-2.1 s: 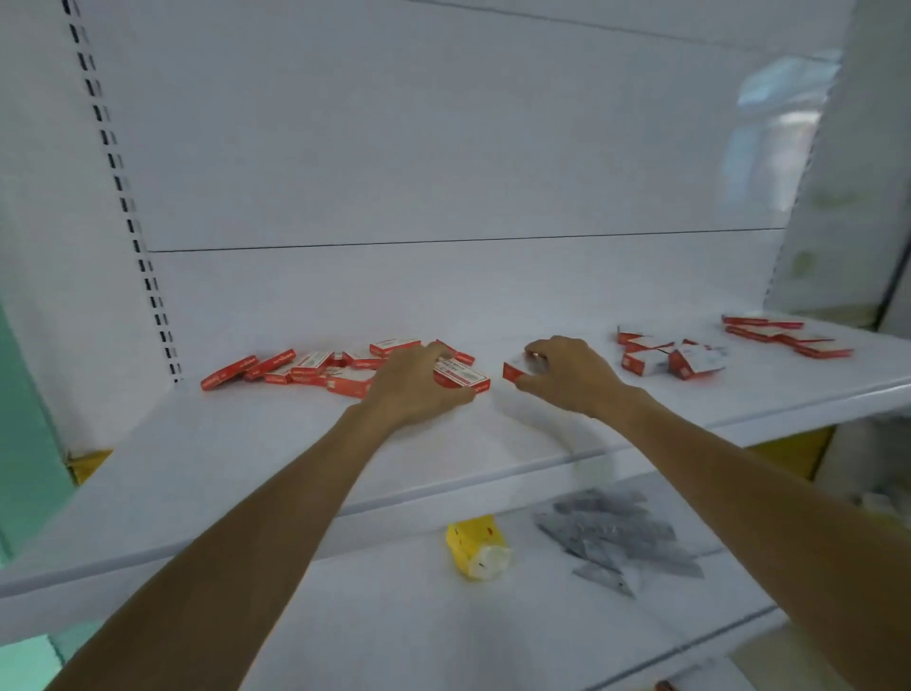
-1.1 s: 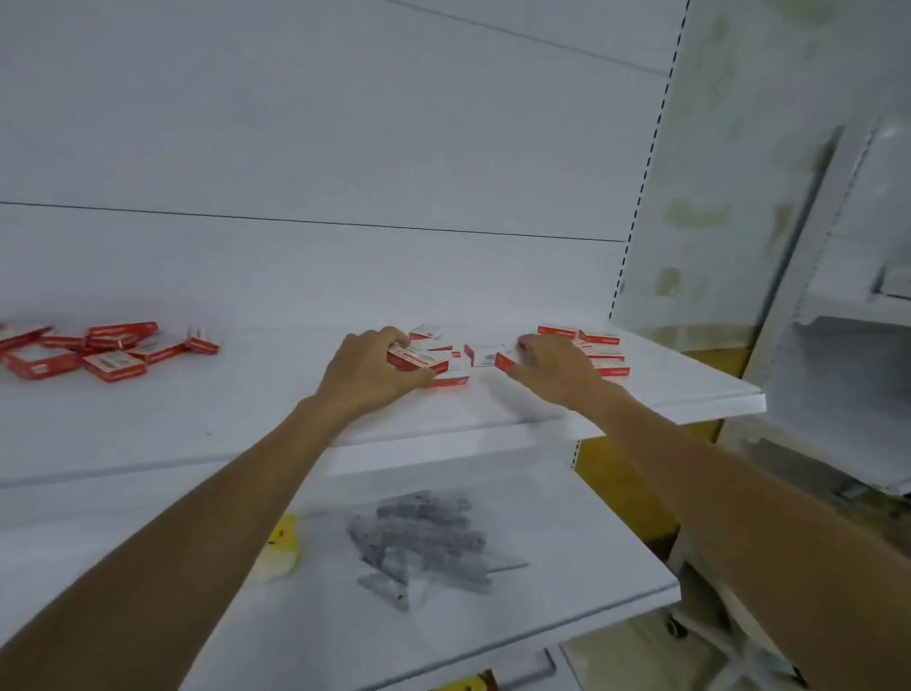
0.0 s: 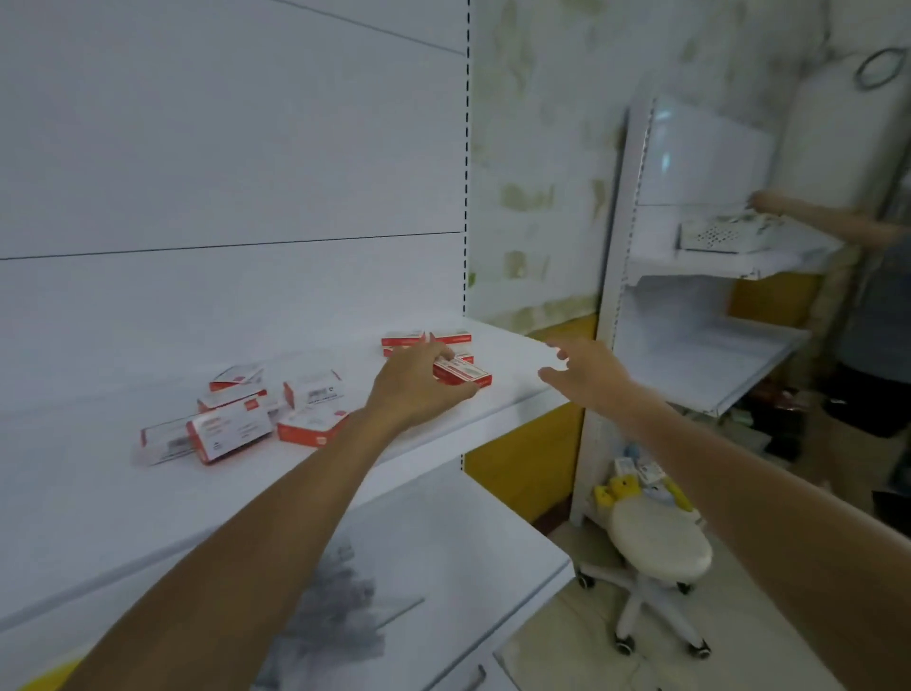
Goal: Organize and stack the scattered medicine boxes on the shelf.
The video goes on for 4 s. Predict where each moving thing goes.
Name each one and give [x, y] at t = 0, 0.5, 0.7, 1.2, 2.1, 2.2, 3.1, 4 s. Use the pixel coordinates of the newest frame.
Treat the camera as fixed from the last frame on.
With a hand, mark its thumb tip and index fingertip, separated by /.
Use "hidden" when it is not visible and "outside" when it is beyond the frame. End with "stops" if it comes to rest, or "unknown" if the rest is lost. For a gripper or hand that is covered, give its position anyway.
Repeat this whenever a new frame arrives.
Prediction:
small red and white medicine box: [463, 372] [482, 336] [473, 322] [487, 352] stops
left hand: [479, 380]/[455, 352] [496, 335]/[471, 322] [485, 319]/[456, 314] [476, 336]/[448, 326] unknown
right hand: [538, 367]/[546, 339] [515, 327]/[510, 307] [503, 311]/[494, 294] [486, 317]/[471, 300] outside unknown

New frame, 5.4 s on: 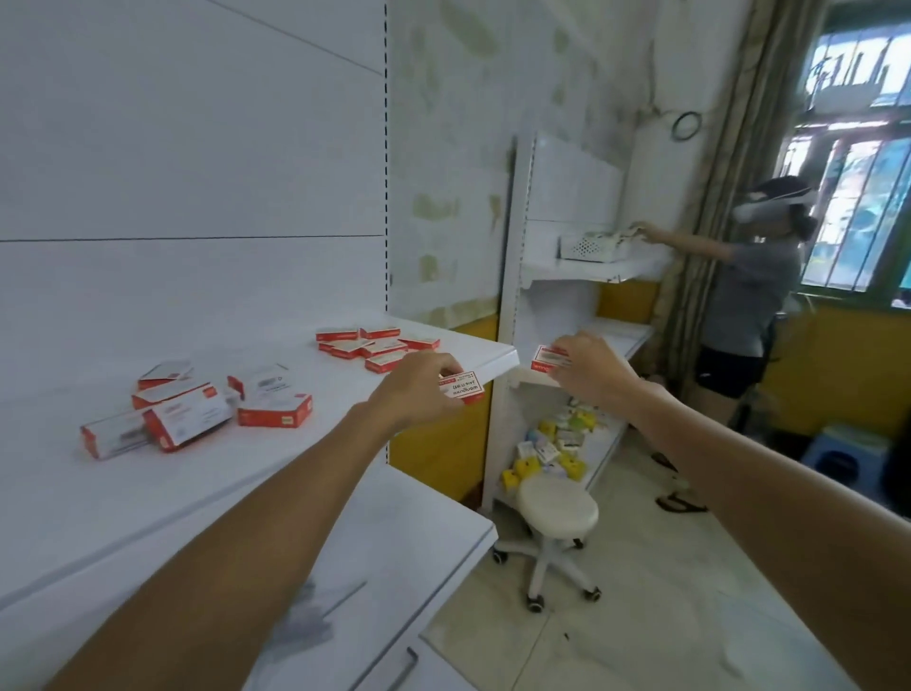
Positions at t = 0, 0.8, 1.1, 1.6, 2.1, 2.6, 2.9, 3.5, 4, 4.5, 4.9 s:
small red and white medicine box: [461, 385] [396, 306] [378, 333] stops
small red and white medicine box: [549, 359] [442, 295] [403, 316] [399, 332] hidden hidden hidden hidden hidden hidden hidden
left hand: [469, 401]/[467, 365] [403, 315]/[394, 294] [386, 332]/[376, 321] [382, 322]/[365, 312] [52, 502]/outside unknown
right hand: [554, 366]/[552, 362] [443, 298]/[437, 288] [399, 319]/[392, 311] [393, 315]/[382, 315] [104, 396]/[39, 373] unknown

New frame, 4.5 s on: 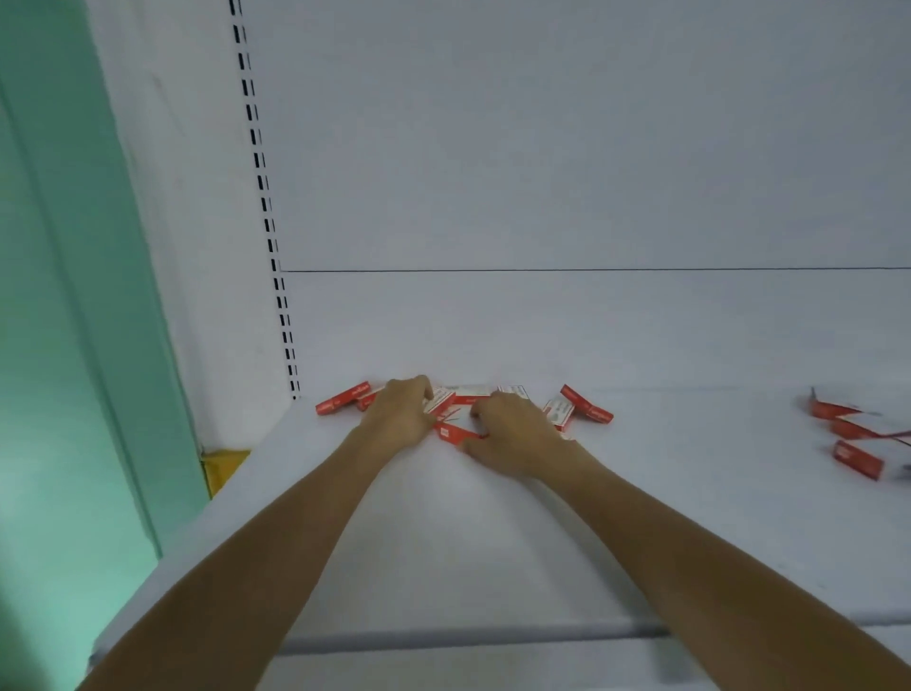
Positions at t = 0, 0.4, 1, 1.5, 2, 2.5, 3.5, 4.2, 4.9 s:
small red and white medicine box: [440, 403] [458, 394] outside outside outside outside outside hidden hidden
thick red and white medicine box: [461, 432] [508, 413] outside outside outside outside stops
left hand: [439, 411]/[428, 394] [463, 417]/[449, 377] outside/[898, 424] outside outside outside outside [712, 651]/[642, 591] [375, 476]/[362, 453]
right hand: [449, 430]/[479, 425] [500, 410]/[511, 384] outside outside outside outside outside [727, 514]/[664, 470] [435, 410]/[420, 388]

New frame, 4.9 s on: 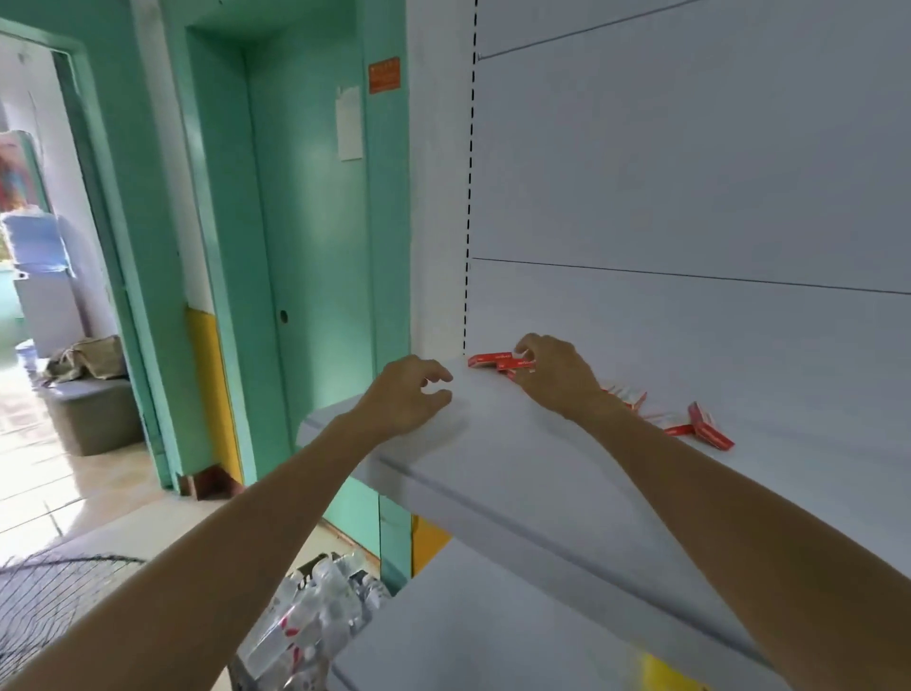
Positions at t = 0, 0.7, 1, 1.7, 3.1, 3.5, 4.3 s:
small red and white medicine box: [490, 359] [490, 359] [491, 356] [515, 357] hidden hidden hidden
small red and white medicine box: [515, 366] [515, 366] [513, 366] [569, 370] hidden hidden hidden
left hand: [449, 389]/[451, 376] [478, 341]/[475, 340] [492, 354]/[492, 356] [513, 374]/[521, 350] unknown
right hand: [518, 367]/[517, 351] [511, 347]/[522, 332] [493, 361]/[513, 364] [559, 366]/[574, 345] unknown

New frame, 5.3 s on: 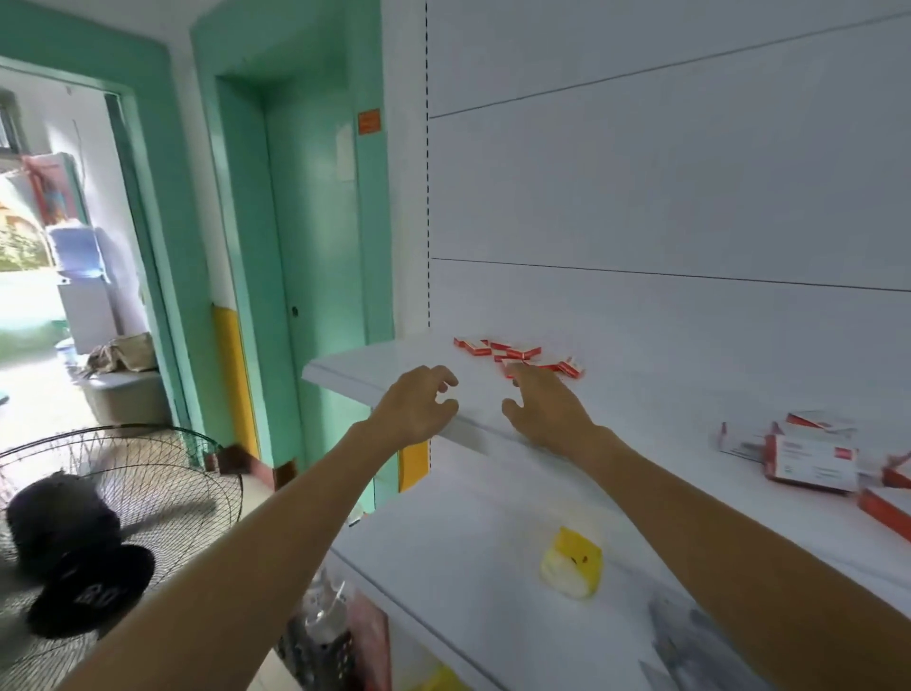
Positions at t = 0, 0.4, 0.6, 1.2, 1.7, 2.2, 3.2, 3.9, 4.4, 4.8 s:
small red and white medicine box: [463, 343] [463, 343] [463, 343] [463, 343] [462, 336] [456, 342] [697, 401] outside outside outside
small red and white medicine box: [477, 348] [477, 348] [477, 348] [477, 348] [473, 343] [477, 345] [836, 435] outside outside outside
left hand: [454, 398]/[454, 381] [413, 373]/[417, 361] [418, 358]/[422, 348] [440, 342]/[444, 329] [463, 340]/[464, 325] [450, 344]/[450, 337] [676, 416]/[707, 391] outside outside outside
right hand: [506, 399]/[506, 365] [466, 377]/[469, 353] [464, 345]/[469, 328] [479, 333]/[488, 317] [463, 345]/[483, 335] [469, 344]/[484, 342] [809, 433]/[856, 418] outside outside outside

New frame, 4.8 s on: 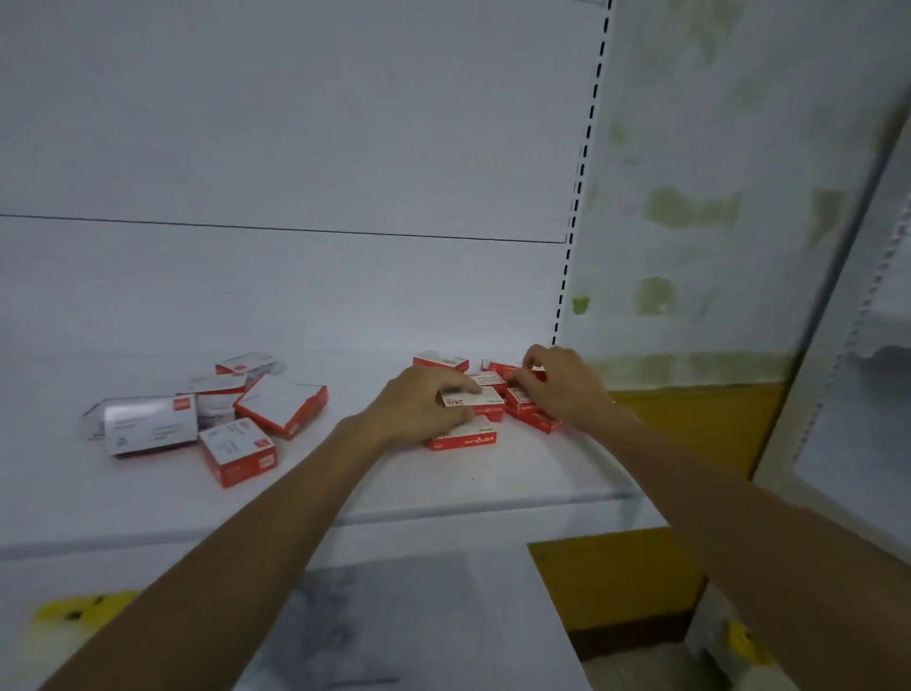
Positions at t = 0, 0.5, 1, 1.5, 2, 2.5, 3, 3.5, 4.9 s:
small red and white medicine box: outside outside outside outside outside outside outside outside [479, 429]
small red and white medicine box: outside outside outside outside outside outside outside outside [594, 443]
left hand: [475, 405]/[482, 383] [329, 389]/[336, 371] outside outside outside outside outside outside [481, 462]/[491, 397]
right hand: [511, 366]/[525, 368] [397, 342]/[395, 322] outside outside outside outside outside outside [571, 436]/[585, 412]

